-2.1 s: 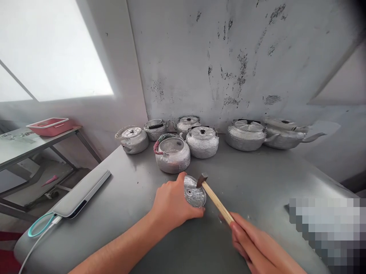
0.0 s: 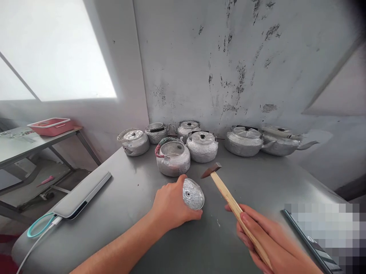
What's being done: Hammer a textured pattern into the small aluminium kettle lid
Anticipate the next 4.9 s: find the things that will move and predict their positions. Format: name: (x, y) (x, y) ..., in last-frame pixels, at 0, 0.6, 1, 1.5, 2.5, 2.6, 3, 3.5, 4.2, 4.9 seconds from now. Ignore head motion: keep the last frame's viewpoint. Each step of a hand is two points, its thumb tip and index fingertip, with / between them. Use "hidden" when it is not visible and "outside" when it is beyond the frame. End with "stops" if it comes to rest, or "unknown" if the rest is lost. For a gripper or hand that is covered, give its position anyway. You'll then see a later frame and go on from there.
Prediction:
small round aluminium kettle lid: (192, 194) (194, 195) (194, 195) (193, 194) (192, 195) (191, 195) (191, 210) (190, 206) (196, 203) (208, 212)
wooden-handled hammer: (235, 209) (235, 218) (238, 219) (232, 219) (223, 216) (229, 209) (253, 203) (245, 219) (229, 234) (238, 251)
left hand: (201, 212)/(188, 180) (204, 203)/(198, 181) (202, 203)/(197, 183) (201, 203)/(197, 184) (204, 204)/(195, 184) (206, 203)/(192, 185) (191, 196)/(190, 191) (192, 231)/(192, 187) (182, 219)/(210, 187) (227, 203)/(233, 214)
right hand: (238, 210)/(225, 209) (235, 215)/(236, 235) (237, 215)/(240, 235) (235, 215)/(237, 234) (221, 219)/(223, 234) (228, 215)/(227, 228) (247, 214)/(246, 204) (247, 231)/(245, 237) (236, 245)/(236, 262) outside/(249, 267)

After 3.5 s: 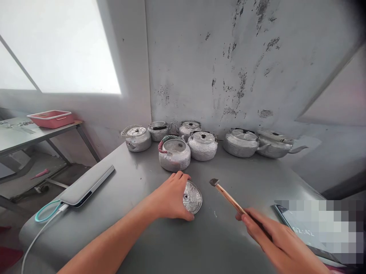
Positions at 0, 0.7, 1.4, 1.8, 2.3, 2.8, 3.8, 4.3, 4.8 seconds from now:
small round aluminium kettle lid: (191, 198) (197, 194) (208, 202) (204, 201) (202, 198) (202, 199) (195, 192) (190, 190) (190, 190)
wooden-handled hammer: (240, 210) (226, 222) (232, 239) (228, 233) (229, 228) (230, 228) (257, 238) (237, 221) (235, 219)
left hand: (192, 220)/(193, 182) (184, 208)/(210, 181) (225, 195)/(230, 205) (223, 195)/(230, 207) (218, 187)/(224, 199) (217, 185)/(225, 198) (189, 208)/(194, 209) (182, 206)/(187, 208) (185, 208)/(188, 208)
right hand: (241, 220)/(239, 226) (231, 230)/(230, 246) (247, 273)/(241, 251) (233, 258)/(230, 238) (235, 260)/(230, 243) (238, 250)/(229, 254) (232, 240)/(252, 245) (218, 226)/(235, 229) (216, 226)/(232, 229)

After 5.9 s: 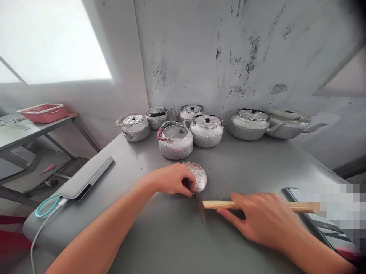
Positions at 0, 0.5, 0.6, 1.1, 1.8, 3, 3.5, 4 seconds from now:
small round aluminium kettle lid: (196, 177) (194, 176) (195, 178) (194, 176) (195, 178) (192, 179) (204, 177) (205, 188)
wooden-handled hammer: (247, 205) (247, 206) (246, 219) (250, 209) (246, 209) (243, 204) (237, 211) (231, 219)
left hand: (191, 197)/(192, 196) (191, 197)/(193, 195) (192, 197)/(192, 195) (186, 193)/(192, 193) (190, 194)/(194, 194) (190, 173)/(193, 162) (201, 170)/(202, 168) (232, 179)/(230, 187)
right hand: (222, 211)/(239, 215) (222, 213)/(239, 217) (223, 219)/(241, 221) (226, 209)/(244, 215) (221, 211)/(239, 214) (242, 203)/(243, 233) unknown

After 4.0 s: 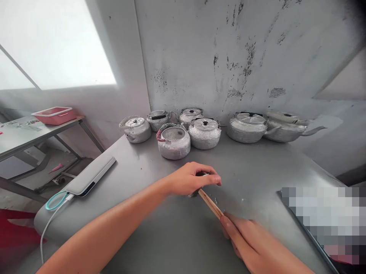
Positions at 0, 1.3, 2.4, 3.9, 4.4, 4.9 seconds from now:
small round aluminium kettle lid: (198, 186) (191, 177) (189, 177) (188, 175) stops
wooden-handled hammer: (221, 216) (213, 202) (213, 202) (239, 203) stops
left hand: (222, 179)/(222, 187) (203, 160)/(209, 174) (202, 160)/(208, 172) (195, 186)/(195, 162) (192, 186)/(198, 164) (193, 184)/(198, 166)
right hand: (229, 214)/(234, 247) (215, 207)/(216, 223) (215, 210)/(218, 224) (234, 192)/(231, 207) stops

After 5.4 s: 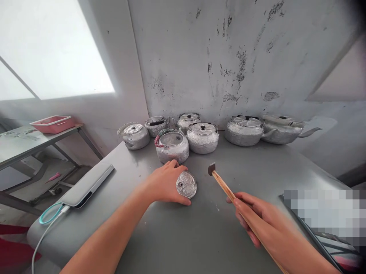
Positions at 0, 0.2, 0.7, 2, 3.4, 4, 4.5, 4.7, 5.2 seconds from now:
wooden-handled hammer: (240, 207) (238, 206) (232, 207) (226, 205) (227, 208) (229, 205) (225, 207) (227, 205) (227, 209)
left hand: (190, 205)/(189, 170) (197, 203)/(189, 172) (202, 207)/(193, 173) (185, 178)/(187, 174) (184, 185)/(189, 181) stops
right hand: (233, 196)/(232, 211) (228, 199)/(228, 202) (225, 202)/(227, 198) (224, 203)/(229, 223) (225, 209)/(225, 227) (226, 213)/(226, 226) (225, 212)/(226, 227) (225, 212)/(224, 227) (229, 219)/(219, 204)

